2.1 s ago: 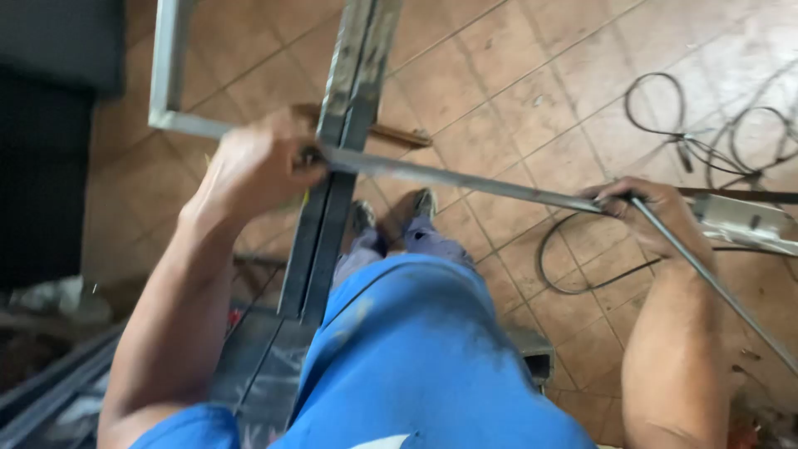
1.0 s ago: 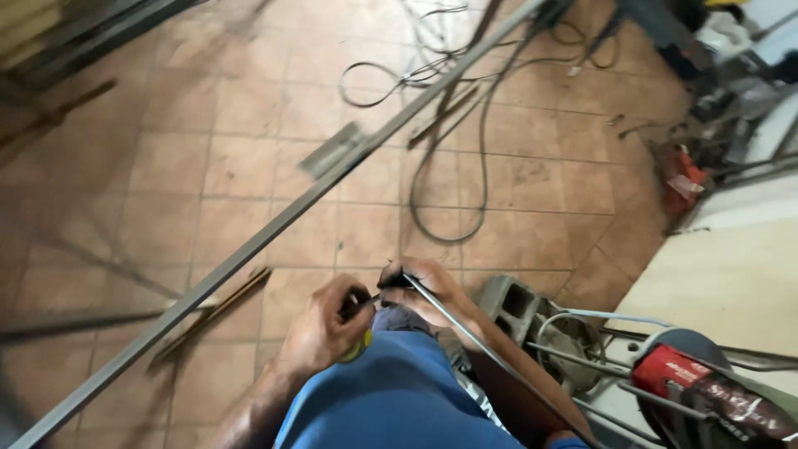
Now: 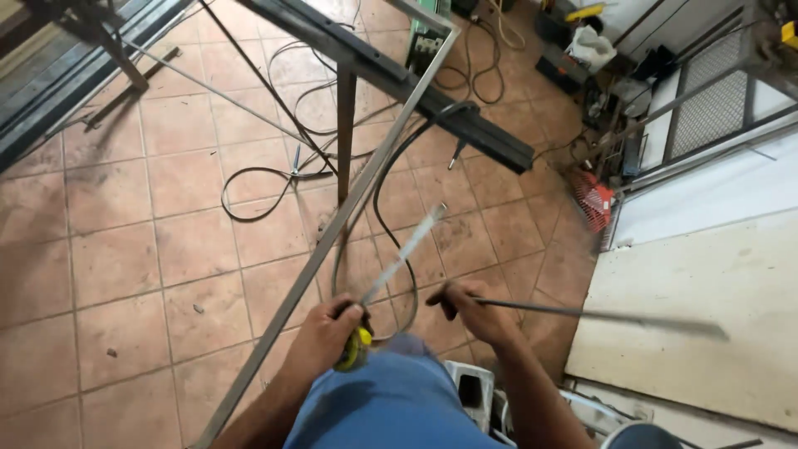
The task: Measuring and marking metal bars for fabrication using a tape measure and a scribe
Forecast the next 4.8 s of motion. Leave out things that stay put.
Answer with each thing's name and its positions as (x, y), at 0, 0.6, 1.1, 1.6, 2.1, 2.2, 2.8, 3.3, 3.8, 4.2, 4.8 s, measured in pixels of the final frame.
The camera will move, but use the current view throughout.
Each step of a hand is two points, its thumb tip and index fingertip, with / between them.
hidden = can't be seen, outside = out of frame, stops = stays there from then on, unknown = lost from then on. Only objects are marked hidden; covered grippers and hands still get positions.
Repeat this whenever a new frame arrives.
yellow tape measure: (354, 345) (405, 148) (427, 108) (346, 214) outside outside outside outside outside outside outside
long thin metal scribe rod: (580, 313) (553, 122) (557, 87) (481, 101) (358, 270) (345, 280) (390, 308) (387, 226) (294, 274) outside outside
left hand: (358, 309)/(368, 322) (412, 115)/(406, 131) (428, 75)/(421, 90) (339, 183)/(330, 192) outside outside outside outside/(257, 448) outside outside outside
right hand: (447, 281)/(428, 304) (453, 158)/(462, 169) (470, 130)/(477, 137) (430, 179)/(426, 180) (315, 356)/(334, 359) (310, 361)/(321, 364) (322, 386)/(343, 384) (338, 307)/(345, 326) (294, 381)/(291, 390) outside outside

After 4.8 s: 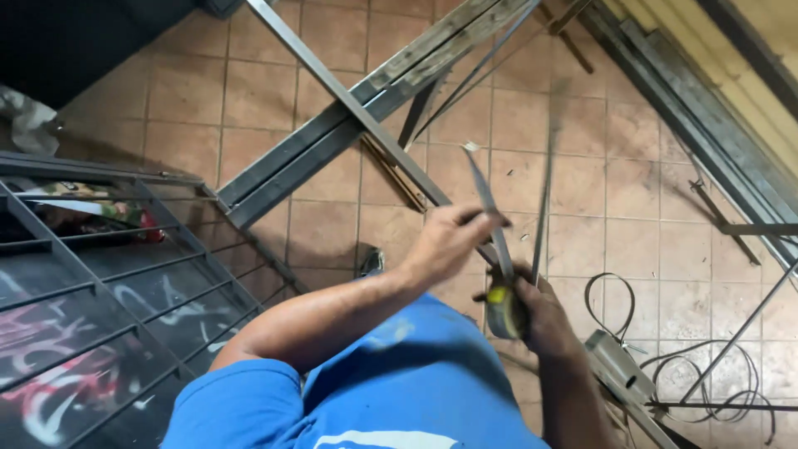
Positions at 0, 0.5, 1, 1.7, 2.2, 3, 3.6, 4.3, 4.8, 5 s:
yellow tape measure: (504, 309) (526, 320) (507, 275) (506, 278) (544, 326) (500, 258) (555, 362) (630, 430) (647, 444) (636, 443)
long thin metal scribe rod: (545, 206) (547, 224) (515, 177) (507, 177) (549, 213) (508, 180) (574, 259) (644, 335) (656, 345) (652, 344)
left hand: (499, 216)/(503, 223) (309, 49)/(322, 63) (353, 91)/(360, 109) (358, 100)/(360, 112) (324, 74)/(326, 82) outside (445, 137)/(449, 141) (548, 316)/(547, 306) (548, 318)/(537, 309) (573, 353)/(576, 348)
right hand: (512, 278)/(492, 261) (529, 298)/(518, 303) (507, 245)/(499, 259) (500, 250)/(495, 253) (530, 289)/(523, 292) (506, 244)/(501, 252) (559, 328)/(560, 349) (628, 399)/(637, 419) (647, 417)/(656, 432) (643, 418)/(651, 433)

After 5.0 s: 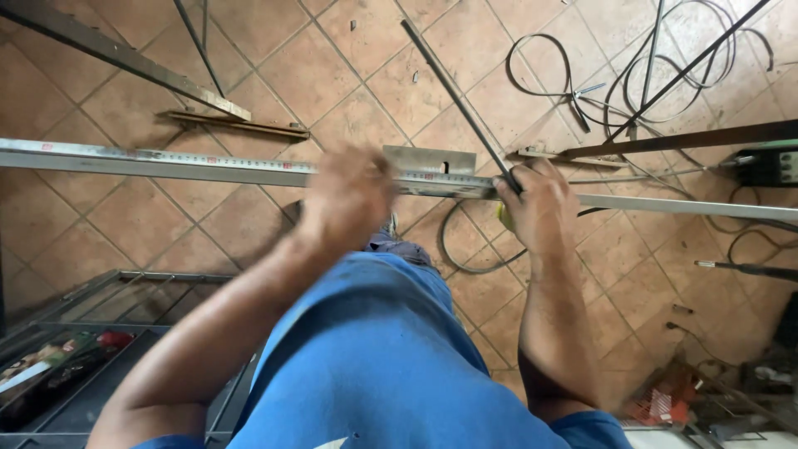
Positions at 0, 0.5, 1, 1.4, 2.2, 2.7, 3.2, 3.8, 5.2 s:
yellow tape measure: (505, 212) (507, 208) (508, 207) (512, 211) (514, 213) (520, 215) (520, 215) (520, 215) (416, 303)
long thin metal scribe rod: (460, 106) (449, 109) (443, 117) (443, 123) (440, 131) (446, 130) (445, 131) (446, 132) (366, 201)
left hand: (382, 184)/(380, 177) (459, 246)/(461, 185) (464, 243)/(466, 181) (473, 244)/(475, 182) (473, 265)/(487, 212) (468, 250)/(471, 187) (469, 248)/(470, 185) (462, 247)/(469, 187) (164, 196)/(187, 198)
right hand: (498, 184)/(513, 192) (497, 184)/(511, 186) (496, 183)/(511, 186) (496, 186)/(512, 191) (496, 187)/(515, 192) (501, 187)/(514, 187) (501, 189)/(516, 190) (501, 188)/(514, 191) (404, 265)/(419, 267)

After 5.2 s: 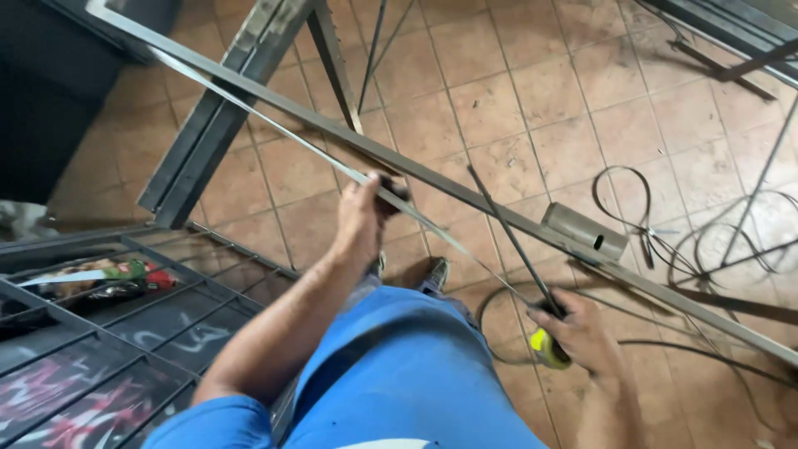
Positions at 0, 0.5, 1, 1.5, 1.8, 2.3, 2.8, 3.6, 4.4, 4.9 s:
yellow tape measure: (549, 347) (476, 354) (487, 359) (552, 375) (578, 374) (729, 382) outside (659, 299) (528, 225) (534, 228)
long thin metal scribe rod: (515, 243) (506, 228) (535, 384) outside outside outside outside outside outside (774, 410)
left hand: (374, 173)/(382, 181) (483, 301)/(491, 289) (521, 367)/(517, 367) (583, 370)/(583, 371) (613, 372)/(606, 373) (771, 398)/(750, 388) outside (693, 293)/(676, 285) (548, 228)/(526, 218) (548, 229)/(532, 219)
right hand: (531, 311)/(542, 318) (475, 308)/(480, 325) (564, 363)/(559, 359) (792, 440)/(773, 442) outside outside outside outside/(784, 427) (669, 359)/(669, 345) (688, 308)/(692, 307)

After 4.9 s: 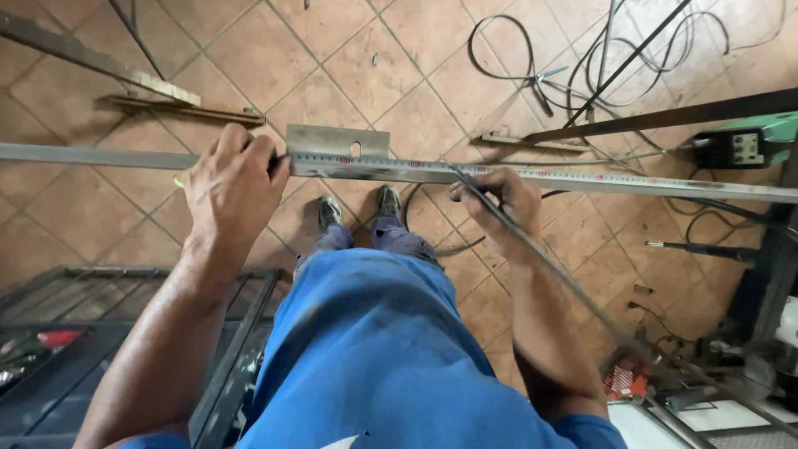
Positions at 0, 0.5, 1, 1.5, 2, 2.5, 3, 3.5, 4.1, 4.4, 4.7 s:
yellow tape measure: (274, 168) (279, 173) (277, 175) (278, 176) (277, 177) (277, 177) (276, 177) (274, 182) (272, 184) (267, 188) (261, 184)
long thin metal scribe rod: (549, 264) (573, 233) (572, 229) (571, 226) (570, 224) (572, 225) (585, 220) (532, 283) (511, 312) (544, 320) (555, 321)
left hand: (291, 162)/(267, 159) (291, 164)/(267, 162) (289, 164)/(264, 162) (288, 164)/(263, 162) (289, 165)/(264, 162) (288, 164)/(264, 163) (289, 163)/(264, 162) (289, 159)/(265, 155) (290, 156)/(266, 149) (288, 156)/(267, 149) (284, 148)/(268, 140)
right hand: (453, 191)/(466, 185) (438, 187)/(447, 182) (440, 180)/(449, 177) (438, 181)/(449, 177) (439, 181)/(450, 179) (438, 183)/(447, 180) (438, 190)/(447, 187) (412, 242)/(417, 230) (401, 263)/(405, 257) (425, 269)/(427, 263) (442, 283)/(442, 273)

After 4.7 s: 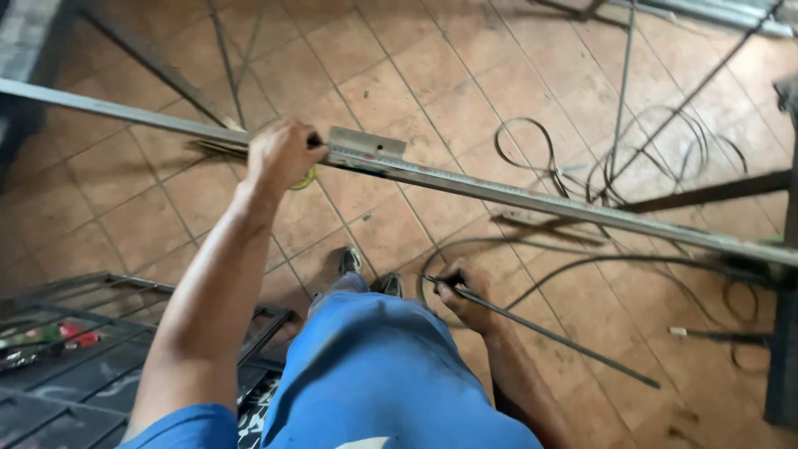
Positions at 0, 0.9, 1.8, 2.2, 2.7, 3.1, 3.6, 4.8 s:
yellow tape measure: (302, 175) (312, 232) (284, 259) (254, 262) (251, 282) (225, 268) (195, 240) (651, 250)
long thin metal scribe rod: (544, 331) (548, 338) (429, 372) (454, 324) (419, 311) (458, 258) (597, 307) (796, 400)
left hand: (326, 148)/(315, 142) (335, 210)/(333, 208) (308, 245)/(310, 244) (281, 245)/(284, 252) (281, 261)/(286, 262) (257, 257)/(270, 254) (240, 233)/(239, 241) (694, 246)/(669, 247)
right hand: (438, 281)/(440, 274) (449, 289)/(447, 283) (361, 280)/(363, 273) (361, 276)/(349, 273) (352, 266)/(360, 270) (361, 258)/(352, 283) (470, 282)/(459, 302) (696, 348)/(662, 340)

